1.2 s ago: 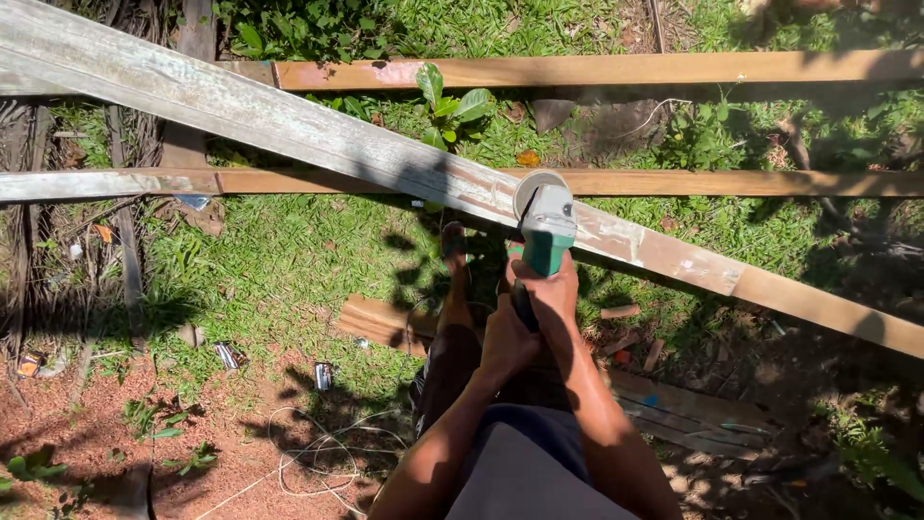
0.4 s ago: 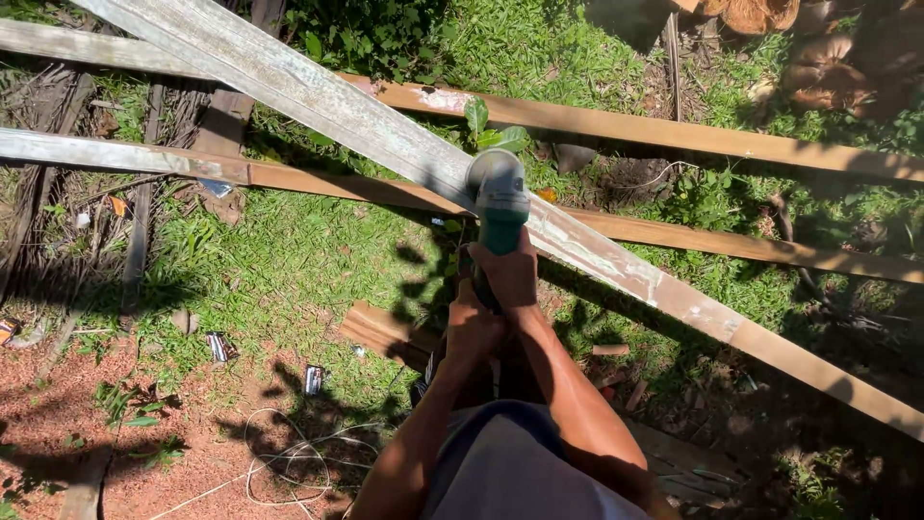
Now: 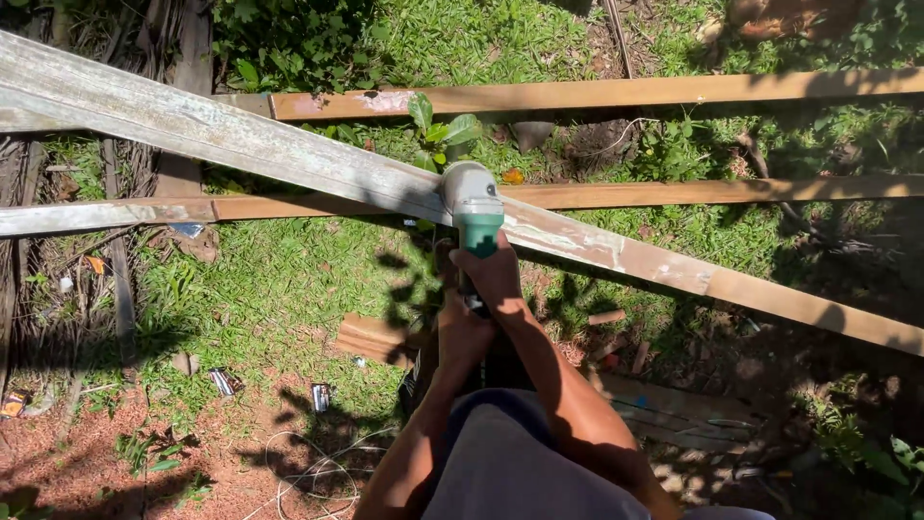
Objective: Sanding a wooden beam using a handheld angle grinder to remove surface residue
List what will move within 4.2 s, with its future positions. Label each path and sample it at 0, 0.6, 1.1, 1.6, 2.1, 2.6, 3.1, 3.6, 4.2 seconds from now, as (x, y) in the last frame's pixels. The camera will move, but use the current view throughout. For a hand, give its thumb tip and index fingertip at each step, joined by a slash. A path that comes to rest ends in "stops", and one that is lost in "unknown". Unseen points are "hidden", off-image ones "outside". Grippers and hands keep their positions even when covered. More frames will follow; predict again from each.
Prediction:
green and silver angle grinder: (476, 212) (570, 265) (611, 284) (589, 265) (551, 253) (495, 239) (450, 223) (387, 207) (508, 242)
left hand: (490, 306)/(467, 303) (557, 343)/(538, 335) (607, 357)/(569, 350) (588, 344)/(558, 336) (556, 342)/(528, 329) (516, 320)/(485, 308) (477, 310)/(452, 305) (439, 296)/(418, 291) (519, 327)/(496, 318)
right hand: (450, 256)/(473, 240) (530, 291)/(546, 288) (580, 298)/(592, 303) (558, 289)/(576, 286) (519, 286)/(539, 279) (476, 270)/(497, 260) (437, 257)/(456, 245) (364, 253)/(395, 228) (482, 273)/(504, 260)

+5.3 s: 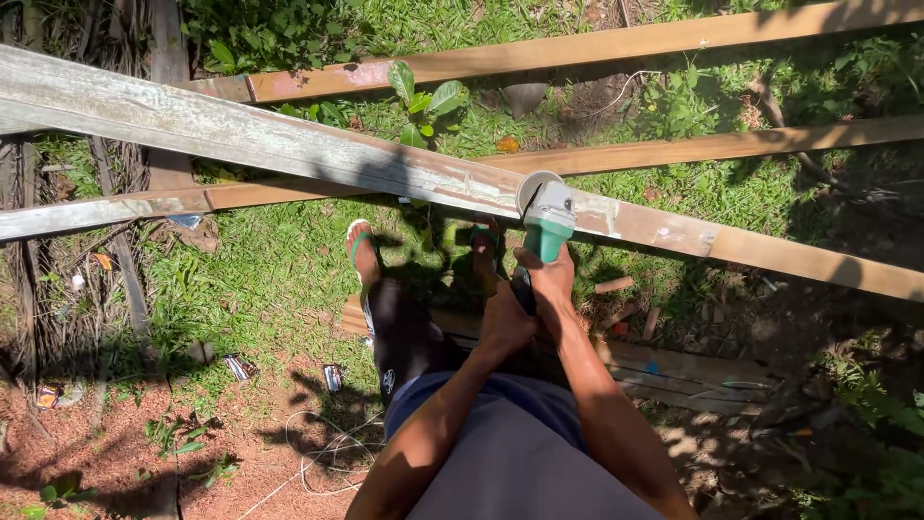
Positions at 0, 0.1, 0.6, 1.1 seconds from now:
green and silver angle grinder: (546, 222) (531, 217) (480, 203) (435, 192)
left hand: (533, 309)/(513, 298) (520, 308)/(501, 297) (480, 293)/(455, 284) (439, 296)/(419, 280)
right hand: (512, 253)/(535, 246) (498, 252)/(523, 245) (448, 240)/(476, 231) (408, 235)/(419, 231)

